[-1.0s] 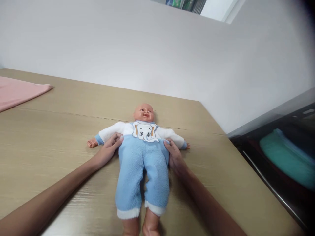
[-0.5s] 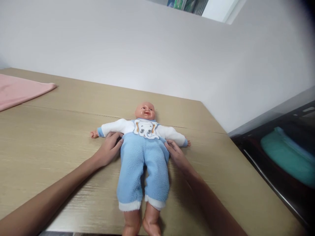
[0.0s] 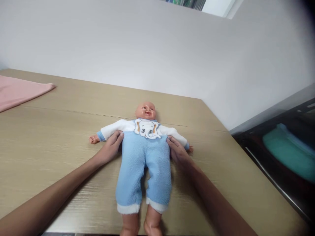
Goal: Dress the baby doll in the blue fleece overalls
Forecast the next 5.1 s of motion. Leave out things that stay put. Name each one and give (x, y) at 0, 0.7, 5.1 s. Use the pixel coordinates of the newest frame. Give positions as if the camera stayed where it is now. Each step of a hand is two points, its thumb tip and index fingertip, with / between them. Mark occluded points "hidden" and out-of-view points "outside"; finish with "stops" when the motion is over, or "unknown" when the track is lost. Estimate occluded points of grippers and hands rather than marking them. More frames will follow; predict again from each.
baby doll in blue fleece overalls: (146, 151) (145, 150) (130, 142)
left hand: (125, 133)/(123, 140) (154, 141)/(153, 130) (131, 103)/(130, 102)
right hand: (166, 138)/(162, 140) (183, 141)/(184, 133) (167, 135)/(164, 137)

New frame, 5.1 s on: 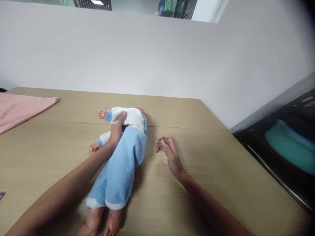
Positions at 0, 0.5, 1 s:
baby doll in blue fleece overalls: (128, 148) (138, 155) (141, 158)
left hand: (126, 112)/(127, 110) (149, 148)/(146, 126) (128, 136)/(126, 143)
right hand: (162, 140)/(160, 141) (178, 128)/(164, 134) (158, 140)/(158, 139)

